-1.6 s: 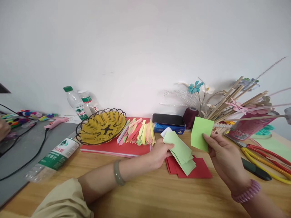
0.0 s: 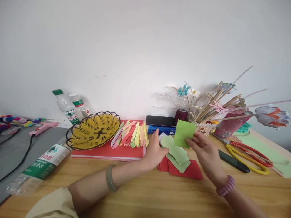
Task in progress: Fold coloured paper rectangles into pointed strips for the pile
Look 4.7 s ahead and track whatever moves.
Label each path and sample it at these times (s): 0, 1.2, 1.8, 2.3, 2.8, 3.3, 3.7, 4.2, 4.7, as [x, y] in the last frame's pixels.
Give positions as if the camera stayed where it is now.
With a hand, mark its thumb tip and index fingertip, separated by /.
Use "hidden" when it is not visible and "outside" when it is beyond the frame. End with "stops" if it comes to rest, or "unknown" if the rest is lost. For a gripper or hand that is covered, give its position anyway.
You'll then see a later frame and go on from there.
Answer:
bright green paper rectangle: [185, 134] [179, 200] [177, 196] [177, 194] [176, 195] [176, 193] stops
left hand: [170, 149]/[163, 130] [167, 202]/[163, 206] [157, 192]/[161, 192] [156, 188]/[158, 189] [155, 188]/[158, 189] [154, 184]/[161, 182] [156, 203]/[169, 190] [148, 206]/[162, 190] [150, 207]/[161, 191]
right hand: [186, 138]/[184, 132] outside/[194, 217] [191, 198]/[197, 211] [190, 197]/[198, 208] [189, 194]/[198, 205] [192, 195]/[197, 200] [196, 196]/[198, 201] [199, 199]/[200, 205] outside/[161, 202]

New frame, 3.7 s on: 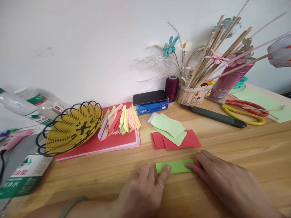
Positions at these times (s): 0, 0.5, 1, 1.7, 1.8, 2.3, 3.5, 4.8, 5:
bright green paper rectangle: [175, 167] [174, 167] [174, 166] [172, 166] [176, 165] [170, 168] [171, 176] [189, 168] [185, 168]
left hand: [156, 180]/[168, 165] [150, 183]/[160, 167] [151, 185]/[160, 168] [171, 183]/[177, 170] [175, 182]/[179, 170] [154, 182]/[162, 175] [156, 175]/[162, 165] [178, 177]/[184, 175] [170, 184]/[175, 179]
right hand: [196, 166]/[198, 167] [199, 167]/[200, 170] outside/[160, 181] [196, 217]/[186, 176] [196, 217]/[187, 175] [199, 212]/[197, 172] [209, 194]/[193, 168] [201, 193]/[184, 183] [196, 188]/[183, 180]

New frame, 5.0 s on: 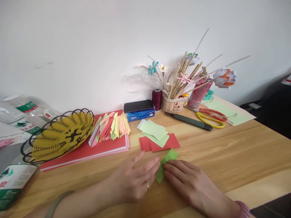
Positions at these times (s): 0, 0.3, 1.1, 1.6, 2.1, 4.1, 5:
bright green paper rectangle: [165, 164] [162, 160] [159, 159] [158, 158] [159, 158] [168, 171] [165, 199]
left hand: [153, 179]/[158, 175] [146, 178]/[153, 172] [145, 181]/[151, 174] [146, 183]/[150, 179] [152, 183]/[153, 177] [152, 181]/[152, 170] [151, 185]/[155, 180]
right hand: [171, 178]/[164, 175] [169, 176]/[162, 173] [161, 172]/[161, 178] [163, 168]/[164, 176] [163, 168]/[164, 176] [166, 191]/[157, 189] [167, 174]/[169, 181]

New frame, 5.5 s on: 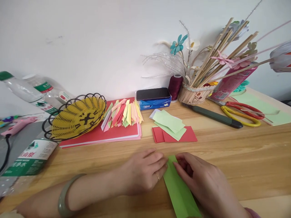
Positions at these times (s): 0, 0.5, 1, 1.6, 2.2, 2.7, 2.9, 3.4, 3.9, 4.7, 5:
bright green paper rectangle: [180, 190] [178, 189] [177, 190] [177, 192] [178, 193] [178, 192] [178, 192] [178, 190] [175, 159] [172, 156] [172, 156]
left hand: [164, 170]/[168, 165] [164, 169]/[167, 165] [165, 168]/[165, 166] [163, 170]/[167, 166] [165, 172]/[169, 167] [164, 171]/[169, 166] [164, 171]/[169, 167] [160, 170]/[169, 168] [165, 177]/[167, 177] [165, 178]/[164, 178] [167, 178]/[171, 173]
right hand: [178, 161]/[180, 166] [182, 171]/[174, 170] [185, 178]/[171, 169] [186, 181]/[170, 170] [183, 177]/[171, 174] [184, 171]/[173, 168] [185, 172]/[172, 167] [202, 198]/[186, 188] [181, 176]/[175, 177] [178, 165]/[181, 174] [177, 164]/[177, 171]

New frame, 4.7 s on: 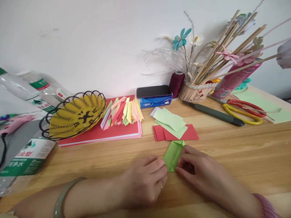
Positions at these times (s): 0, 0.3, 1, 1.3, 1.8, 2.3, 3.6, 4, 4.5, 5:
bright green paper rectangle: [174, 155] [173, 155] [174, 154] [176, 155] [177, 157] [178, 151] [176, 179] stops
left hand: [167, 177]/[166, 177] [169, 177]/[173, 172] [168, 178]/[169, 176] [169, 177]/[168, 176] [169, 175]/[166, 175] [164, 166]/[162, 167] [168, 159]/[163, 161] [168, 159]/[164, 162] [167, 160]/[165, 161] [168, 163]/[168, 160]
right hand: [180, 163]/[182, 173] [178, 163]/[178, 170] [180, 163]/[182, 168] [189, 169]/[182, 171] [201, 193]/[181, 171] [192, 192]/[172, 173] [178, 157]/[176, 160] [182, 166]/[175, 166] [185, 171]/[172, 165] [184, 171]/[173, 167]

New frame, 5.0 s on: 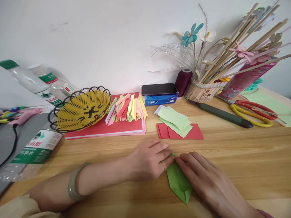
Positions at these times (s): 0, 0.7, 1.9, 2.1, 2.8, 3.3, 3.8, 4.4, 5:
bright green paper rectangle: [179, 179] [179, 180] [179, 164] [179, 164] [182, 169] [185, 174] [185, 167] [185, 164] [184, 158]
left hand: [172, 161]/[172, 158] [172, 161]/[167, 161] [234, 215]/[256, 202] outside/[269, 213] [194, 197]/[195, 192] [177, 181]/[179, 176] [174, 170]/[170, 172] [173, 164]/[173, 170] [174, 162]/[171, 168]
right hand: [189, 169]/[176, 165] [185, 159]/[172, 158] [246, 123]/[248, 116] [252, 125]/[255, 119] [243, 121]/[242, 123] [193, 166]/[179, 157] [207, 177]/[194, 167] [200, 179]/[195, 175] [200, 166]/[198, 171]

